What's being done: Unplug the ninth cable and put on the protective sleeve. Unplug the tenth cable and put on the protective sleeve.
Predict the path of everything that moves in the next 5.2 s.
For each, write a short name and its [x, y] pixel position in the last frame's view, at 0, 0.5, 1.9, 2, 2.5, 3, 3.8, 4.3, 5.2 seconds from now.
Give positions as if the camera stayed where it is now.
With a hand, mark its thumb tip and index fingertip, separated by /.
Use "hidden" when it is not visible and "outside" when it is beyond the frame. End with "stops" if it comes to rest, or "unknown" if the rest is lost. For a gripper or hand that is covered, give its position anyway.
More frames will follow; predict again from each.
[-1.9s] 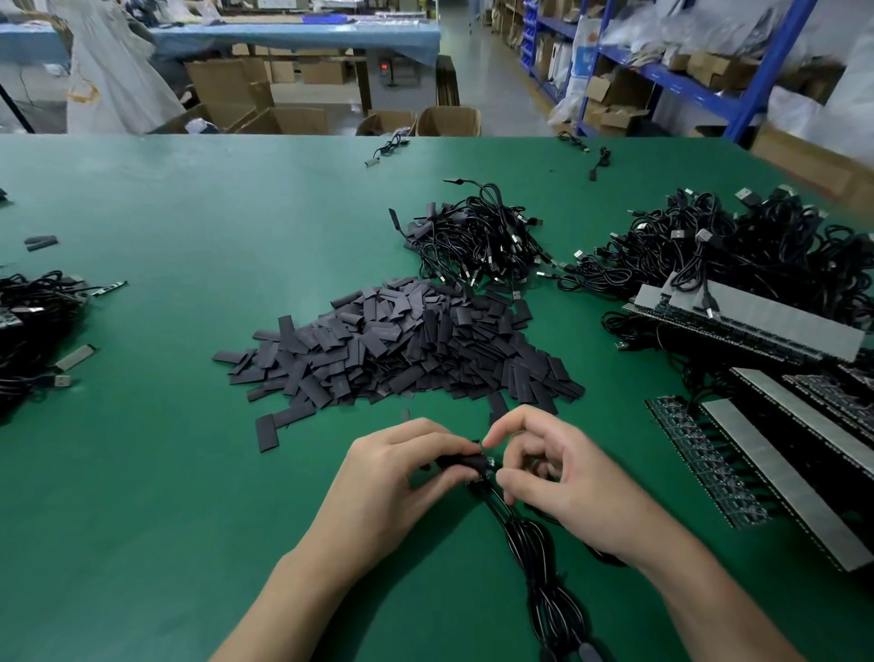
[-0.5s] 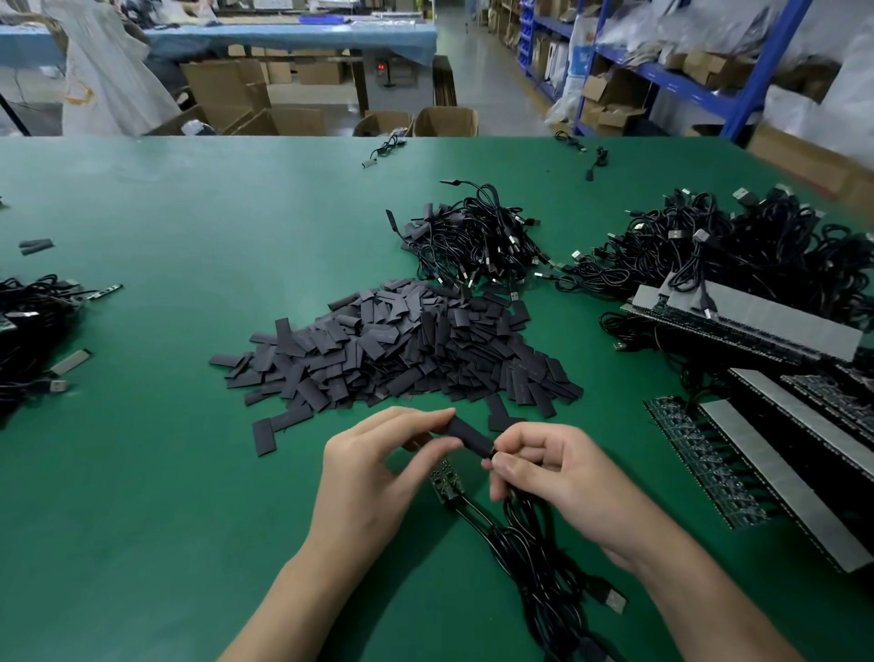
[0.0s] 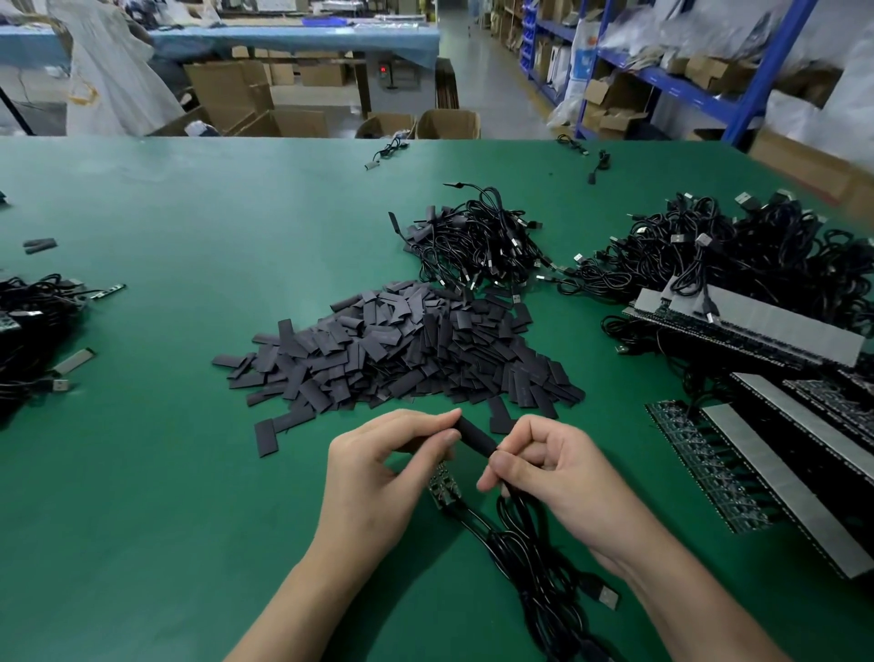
black USB cable with small circuit board: [524, 521] [518, 520] [543, 381] [548, 347] [488, 201] stops
black USB cable with small circuit board: [535, 576] [535, 576] [535, 576] [535, 576] [511, 556] [529, 567] [523, 571] [553, 594] [578, 560]
black USB cable with small circuit board: [523, 576] [523, 576] [523, 576] [523, 576] [501, 560] [518, 570] [501, 576] [505, 576] [538, 578]
flat black protective sleeve: [475, 437] [470, 433] [504, 310] [515, 272] [456, 163] [460, 187] stops
left hand: [450, 431]/[457, 415] [452, 435]/[455, 407] [457, 439]/[455, 405] [466, 454]/[453, 436] [466, 484]/[448, 464] [465, 461]/[462, 432] [461, 455]/[467, 452] [459, 439]/[462, 430] [431, 398]/[425, 369]
right hand: [486, 457]/[494, 461] [483, 455]/[485, 461] [535, 394]/[540, 420] [543, 355]/[549, 379] [487, 151]/[512, 157] [469, 451]/[469, 464] [466, 447]/[463, 464] [454, 471]/[450, 482] [488, 451]/[493, 484]

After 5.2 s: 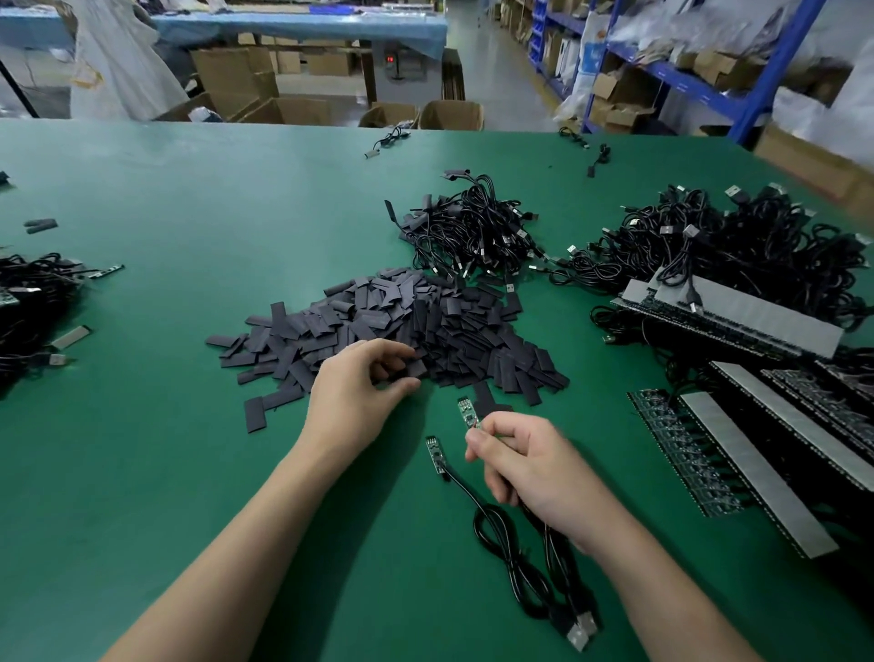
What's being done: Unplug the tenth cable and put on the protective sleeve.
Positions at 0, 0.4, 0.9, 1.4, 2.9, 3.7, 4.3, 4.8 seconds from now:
black USB cable with small circuit board: [549, 535] [556, 531] [554, 530] [556, 533] [563, 541] [556, 532] [537, 525] [532, 523]
flat black protective sleeve: [414, 369] [428, 429] [429, 438] [429, 442] [437, 462] [441, 455] [446, 429] [451, 428]
left hand: [417, 381]/[412, 352] [435, 445]/[438, 420] [439, 448]/[442, 428] [439, 451]/[442, 432] [444, 469]/[449, 444] [442, 460]/[449, 438] [432, 433]/[425, 399] [432, 427]/[434, 410]
right hand: [468, 431]/[472, 463] [473, 434]/[496, 471] [472, 443]/[507, 472] [470, 450]/[508, 475] [460, 459]/[504, 489] [468, 459]/[468, 479] [467, 447]/[456, 469] [458, 444]/[450, 462]

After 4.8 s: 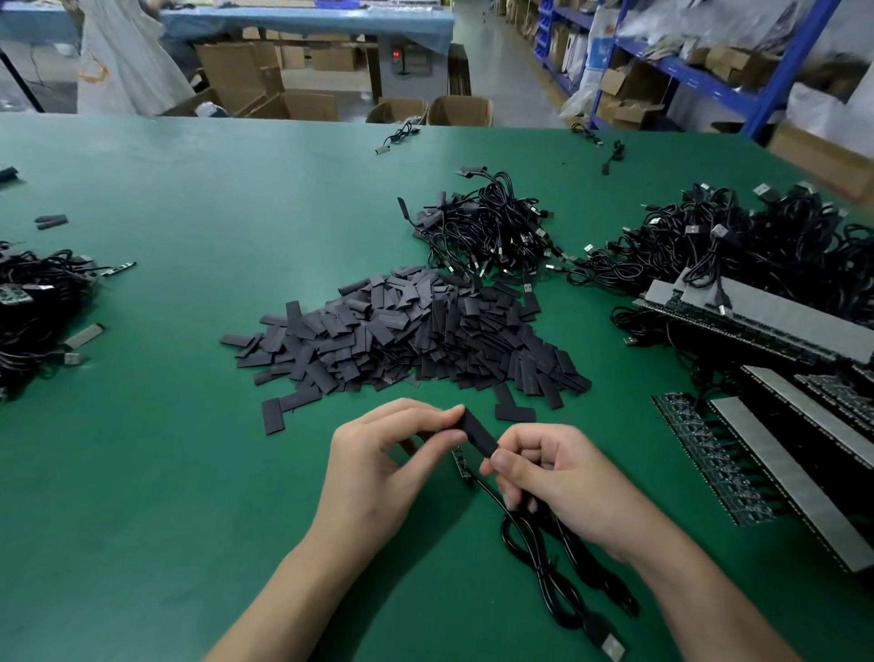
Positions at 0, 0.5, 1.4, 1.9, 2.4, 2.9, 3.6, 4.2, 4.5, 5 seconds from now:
black USB cable with small circuit board: [563, 532] [525, 489] [509, 177] hidden hidden hidden hidden hidden hidden hidden
black USB cable with small circuit board: [538, 560] [538, 560] [522, 547] [514, 522] [554, 549] [558, 530] [559, 533] stops
flat black protective sleeve: [477, 433] [437, 401] [501, 168] hidden hidden hidden hidden hidden hidden hidden
flat black protective sleeve: hidden hidden hidden hidden [373, 334] [415, 354] [480, 442] [465, 440] [472, 448] [473, 447]
left hand: [457, 431]/[459, 414] [417, 397]/[419, 386] [475, 483]/[463, 434] [445, 432]/[442, 408] [392, 333]/[376, 305] [439, 353]/[432, 341] [474, 433]/[496, 433] [475, 452]/[479, 436] [482, 458]/[484, 431] [479, 450]/[485, 430]
right hand: [483, 450]/[475, 467] [474, 470]/[478, 451] [514, 142]/[542, 146] [454, 429]/[453, 445] [476, 434]/[483, 463] [490, 424]/[497, 449] [474, 448]/[481, 443] [496, 434]/[495, 451] [485, 443]/[482, 459] [485, 446]/[484, 458]

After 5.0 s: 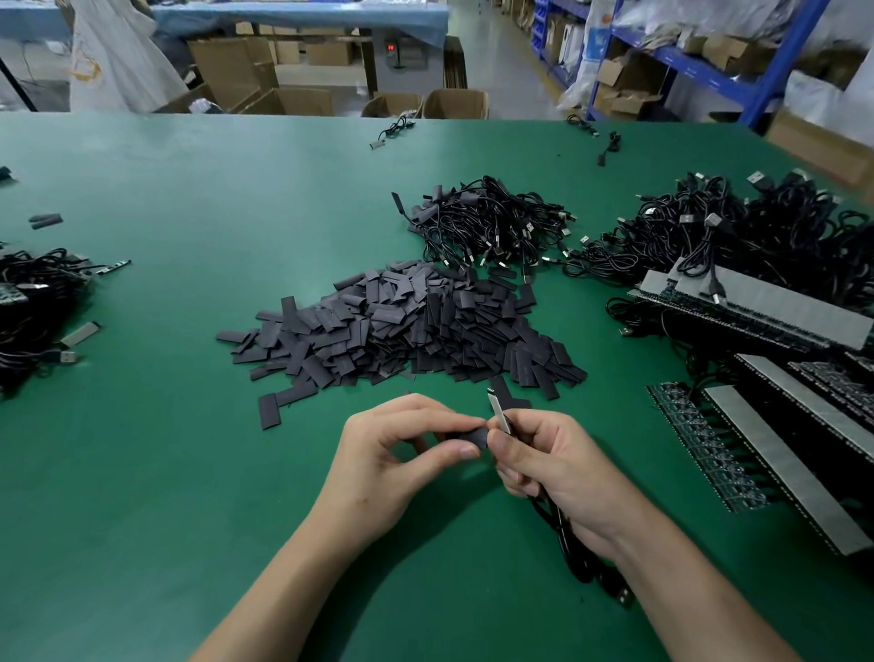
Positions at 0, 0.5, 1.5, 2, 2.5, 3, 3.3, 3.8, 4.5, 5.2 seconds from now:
flat black protective sleeve: [467, 438] [466, 438] [478, 430] [452, 425] [448, 422] [451, 436] [456, 440] [461, 444] [461, 442] [466, 436]
left hand: [473, 441]/[479, 421] [470, 441]/[475, 421] [486, 438]/[492, 421] [459, 436]/[465, 417] [456, 431]/[462, 413] [458, 443]/[466, 424] [466, 444]/[472, 424] [470, 449]/[476, 430] [470, 447]/[474, 429] [474, 437]/[480, 419]
right hand: [479, 437]/[478, 449] [479, 439]/[478, 450] [493, 431]/[499, 444] [522, 392]/[494, 433] [490, 436]/[520, 466] [481, 442]/[516, 470] [482, 441]/[495, 467] [488, 447]/[496, 471] [493, 443]/[489, 467] [501, 432]/[494, 460]

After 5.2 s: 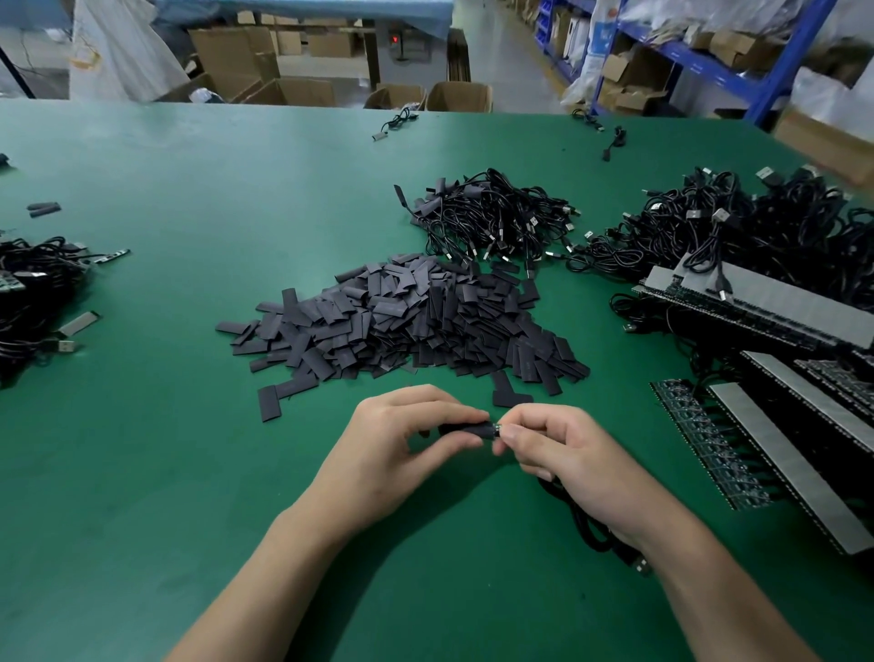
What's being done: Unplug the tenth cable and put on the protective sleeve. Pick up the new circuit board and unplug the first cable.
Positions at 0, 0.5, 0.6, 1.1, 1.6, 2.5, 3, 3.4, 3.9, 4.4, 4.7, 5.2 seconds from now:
black USB cable with small circuit board: [574, 508] [574, 511] [572, 511] [571, 510] [569, 512] [551, 504] [536, 506] [497, 444] [514, 164] [491, 187] hidden hidden
flat black protective sleeve: [468, 430] [469, 435] [469, 436] [467, 429] [468, 432] [475, 401] [470, 405] [423, 360] [477, 128] hidden hidden hidden
left hand: [477, 432]/[483, 414] [482, 437]/[484, 419] [485, 441]/[484, 421] [479, 434]/[480, 417] [482, 435]/[481, 416] [453, 396]/[455, 373] [456, 396]/[453, 393] [398, 360]/[401, 351] [419, 367]/[427, 359] [441, 376]/[448, 432] [500, 393]/[529, 348] [809, 273]/[825, 263]
right hand: [505, 427]/[496, 454] [502, 432]/[494, 459] [501, 434]/[493, 460] [501, 427]/[494, 457] [492, 429]/[489, 456] [490, 416]/[485, 441] [481, 430]/[472, 441] [489, 438]/[502, 459] [517, 155]/[519, 182] [514, 284]/[521, 276] [600, 365]/[602, 362] [644, 456]/[637, 436]

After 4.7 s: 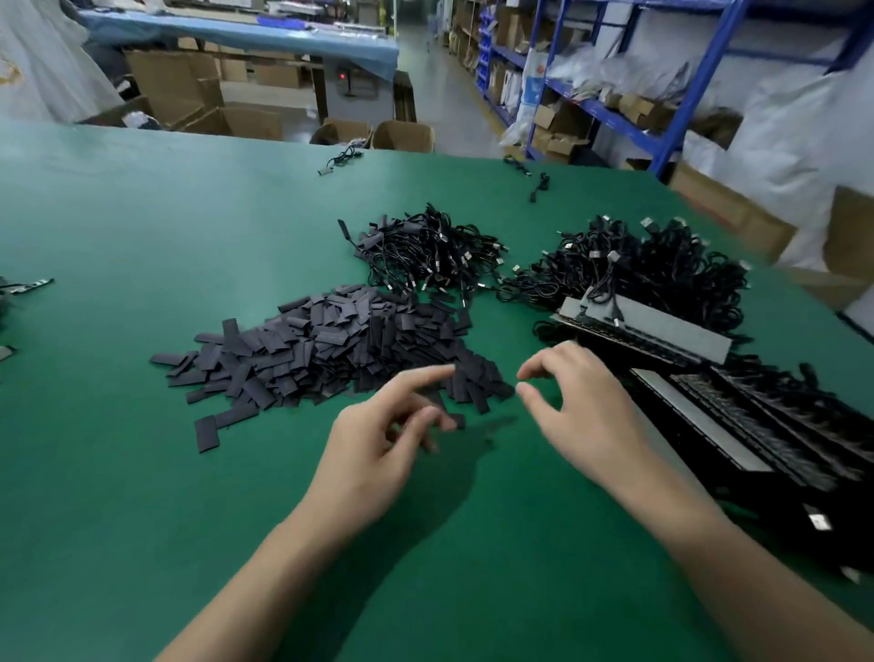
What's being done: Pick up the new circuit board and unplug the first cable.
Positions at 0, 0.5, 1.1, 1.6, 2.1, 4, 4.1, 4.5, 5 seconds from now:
circuit board panel with black cables: [645, 328] [645, 328] [654, 328] [654, 326] [657, 329] hidden [687, 255] [515, 387] [449, 462]
left hand: [431, 412]/[454, 371] [672, 305]/[685, 297] [646, 326]/[653, 292] [652, 329]/[675, 288] [638, 315]/[651, 303] unknown
right hand: [519, 384]/[521, 381] [551, 461]/[547, 444] [625, 407]/[621, 403] [617, 371]/[636, 363] [611, 383]/[627, 360] unknown

